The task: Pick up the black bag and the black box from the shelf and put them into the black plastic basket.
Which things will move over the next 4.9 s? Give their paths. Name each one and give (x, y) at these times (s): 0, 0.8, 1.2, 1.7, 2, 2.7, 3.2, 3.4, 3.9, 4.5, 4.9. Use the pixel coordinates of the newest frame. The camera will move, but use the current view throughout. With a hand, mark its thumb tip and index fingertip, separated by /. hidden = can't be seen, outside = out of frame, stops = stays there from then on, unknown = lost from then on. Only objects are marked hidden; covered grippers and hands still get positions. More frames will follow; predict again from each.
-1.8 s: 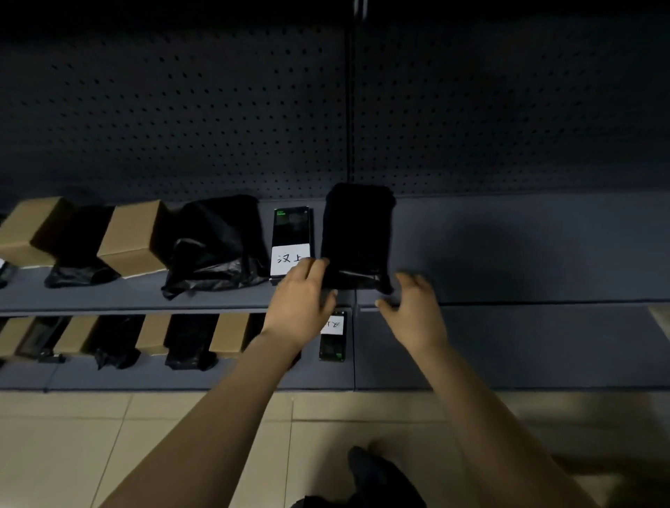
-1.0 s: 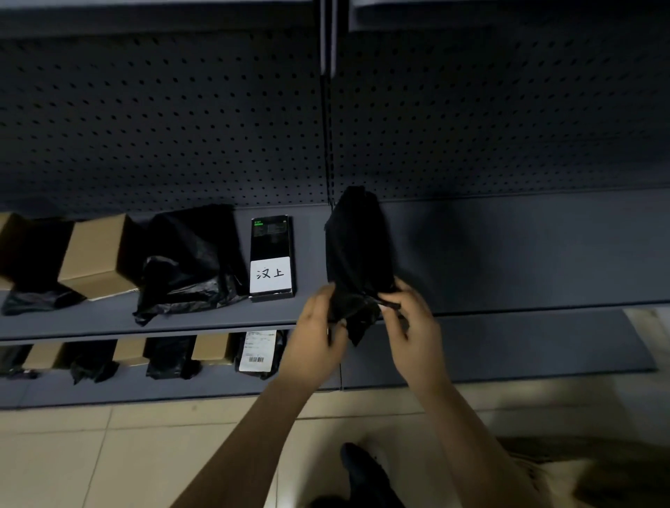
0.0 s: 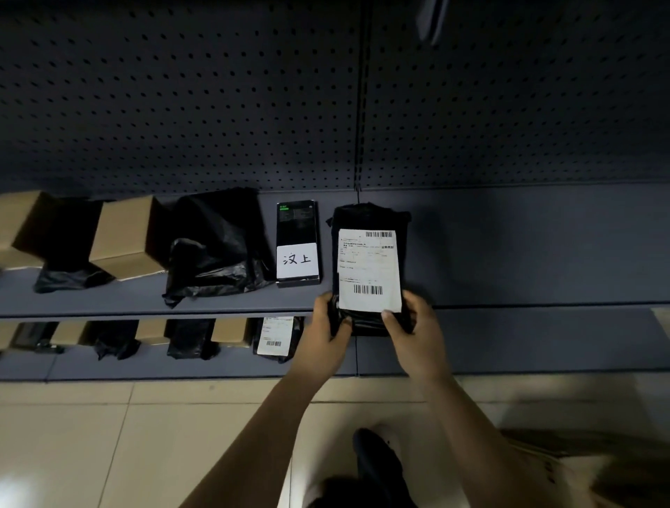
black plastic mailer bag: (370, 267) (389, 246) stops
slim black box with labels: (297, 242) (297, 242) (297, 242) (294, 244) (284, 257) (281, 263) (263, 306) (251, 327) (330, 373) outside hidden
left hand: (345, 320)/(339, 294) (360, 293)/(355, 268) (280, 313)/(275, 290) (293, 308)/(286, 274) (281, 297)/(275, 270) (271, 294)/(265, 293) (219, 316)/(226, 298) (198, 332)/(205, 304) (211, 442)/(200, 412) outside unknown
right hand: (384, 312)/(396, 289) (411, 289)/(414, 270) (332, 302)/(330, 285) (310, 277)/(320, 261) (300, 283)/(302, 267) (300, 302)/(303, 278) (293, 292)/(270, 255) (279, 311)/(263, 281) (354, 366)/(347, 353) outside unknown

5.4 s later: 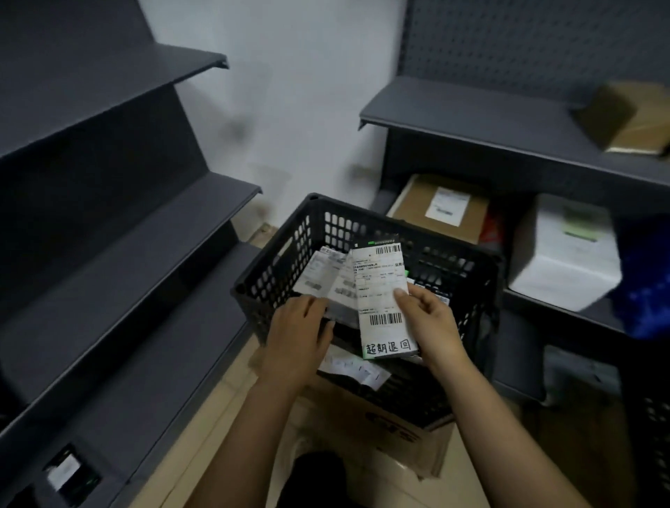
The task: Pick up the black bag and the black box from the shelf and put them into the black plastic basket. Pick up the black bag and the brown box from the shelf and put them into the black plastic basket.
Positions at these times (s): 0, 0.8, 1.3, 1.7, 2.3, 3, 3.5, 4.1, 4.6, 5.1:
slim black box with labels: (383, 300) (416, 308) (423, 302) (423, 302) hidden hidden hidden hidden hidden hidden
left hand: (328, 325)/(326, 308) (371, 292)/(376, 283) (374, 287)/(377, 276) (345, 321)/(337, 313) outside outside outside outside outside outside
right hand: (396, 293)/(395, 289) (427, 301)/(436, 308) (419, 293)/(421, 289) (365, 306)/(362, 301) outside outside outside outside outside outside

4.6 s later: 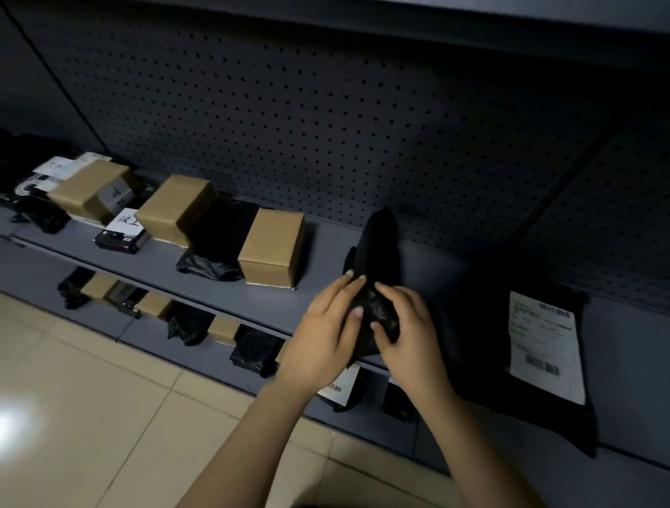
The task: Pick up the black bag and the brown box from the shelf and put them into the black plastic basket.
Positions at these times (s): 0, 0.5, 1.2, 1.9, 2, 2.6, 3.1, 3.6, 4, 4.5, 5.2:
wrinkled black mailer bag: (375, 274) (334, 275) (358, 283) (368, 284) (367, 280) (357, 288) stops
brown cardboard box: (273, 247) (273, 247) (273, 247) (273, 247) (273, 247) (273, 247) (273, 247) (274, 247) (279, 259) (256, 251) (257, 265)
left hand: (359, 307)/(361, 274) (330, 294)/(314, 298) (317, 311)/(322, 283) (326, 315)/(324, 298) (319, 327)/(316, 308) (198, 345)/(192, 320) (176, 283)/(186, 263) (238, 279)/(241, 241) (243, 295)/(249, 269) (221, 287)/(222, 247) (216, 285)/(223, 273)
right hand: (374, 325)/(375, 286) (358, 315)/(366, 293) (359, 324)/(379, 287) (370, 328)/(374, 312) (363, 332)/(365, 317) (260, 325)/(265, 301) (234, 301)/(256, 282) (274, 283)/(290, 273) (274, 287)/(280, 265) (251, 288)/(274, 264) (244, 300)/(266, 283)

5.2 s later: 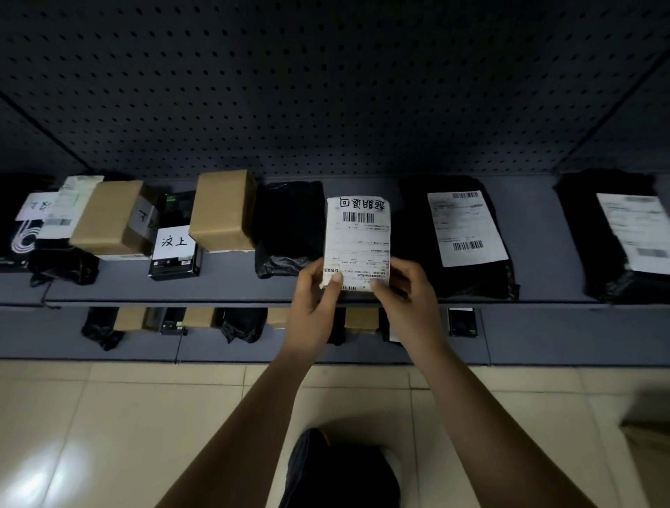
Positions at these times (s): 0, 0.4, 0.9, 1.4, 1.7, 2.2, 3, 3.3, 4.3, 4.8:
brown cardboard box: (357, 244) (360, 253) (358, 312) (361, 290) (354, 290) (389, 355) hidden hidden hidden hidden
left hand: (338, 279)/(331, 263) (348, 287)/(321, 253) (348, 352)/(338, 265) (290, 337)/(287, 304) (267, 337)/(263, 314) (265, 353)/(281, 314) unknown
right hand: (373, 283)/(383, 260) (387, 287)/(403, 251) (380, 338)/(354, 257) (380, 284)/(386, 273) (366, 291)/(382, 282) (409, 379)/(434, 367) unknown

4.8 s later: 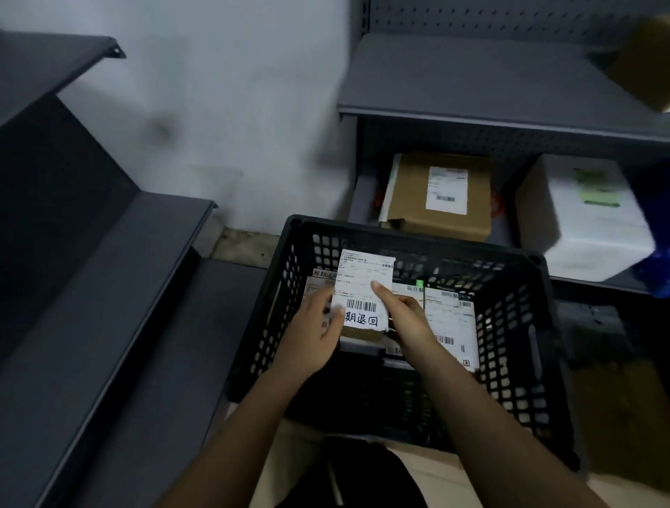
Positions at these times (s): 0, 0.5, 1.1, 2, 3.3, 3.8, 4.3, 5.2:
brown cardboard box: (363, 291) (327, 279) (328, 280) (328, 280) hidden hidden hidden hidden
left hand: (343, 307)/(343, 289) (311, 296)/(308, 277) (322, 312)/(322, 294) outside unknown
right hand: (372, 280)/(379, 297) (333, 287)/(345, 284) (346, 300)/(348, 291) outside unknown

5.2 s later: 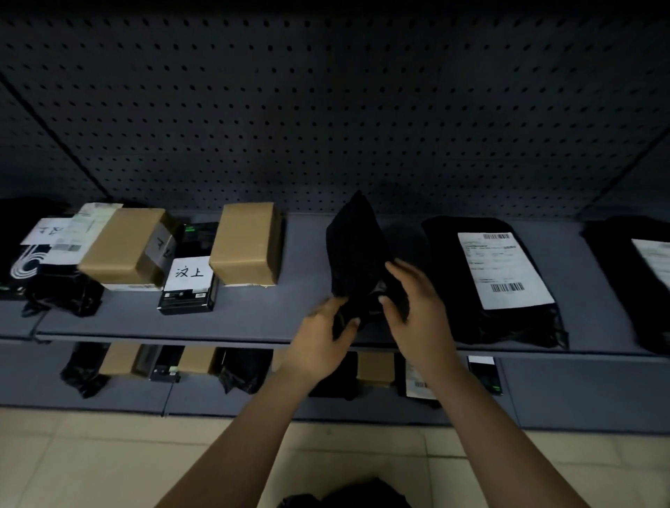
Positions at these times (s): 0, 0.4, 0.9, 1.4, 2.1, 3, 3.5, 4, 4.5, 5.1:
small black mailer bag: (359, 257) (321, 263) (321, 276) (332, 270) (377, 275) (383, 275) stops
brown cardboard box: (247, 243) (247, 243) (247, 243) (247, 243) (247, 243) (247, 243) (249, 242) (279, 277) (254, 280) (238, 273)
left hand: (354, 319)/(349, 292) (308, 291)/(314, 271) (299, 316)/(294, 281) (303, 331)/(288, 282) (358, 304)/(355, 276) (222, 358)/(212, 340) (220, 288)/(211, 245) (256, 344)/(254, 308) (236, 307)/(221, 285) (210, 321)/(206, 297)
right hand: (384, 296)/(388, 262) (343, 290)/(336, 270) (340, 309)/(345, 277) (357, 328)/(372, 281) (397, 313)/(405, 277) (293, 328)/(293, 305) (254, 282)/(276, 255) (285, 312)/(279, 280) (287, 300)/(293, 288) (251, 306)/(262, 277)

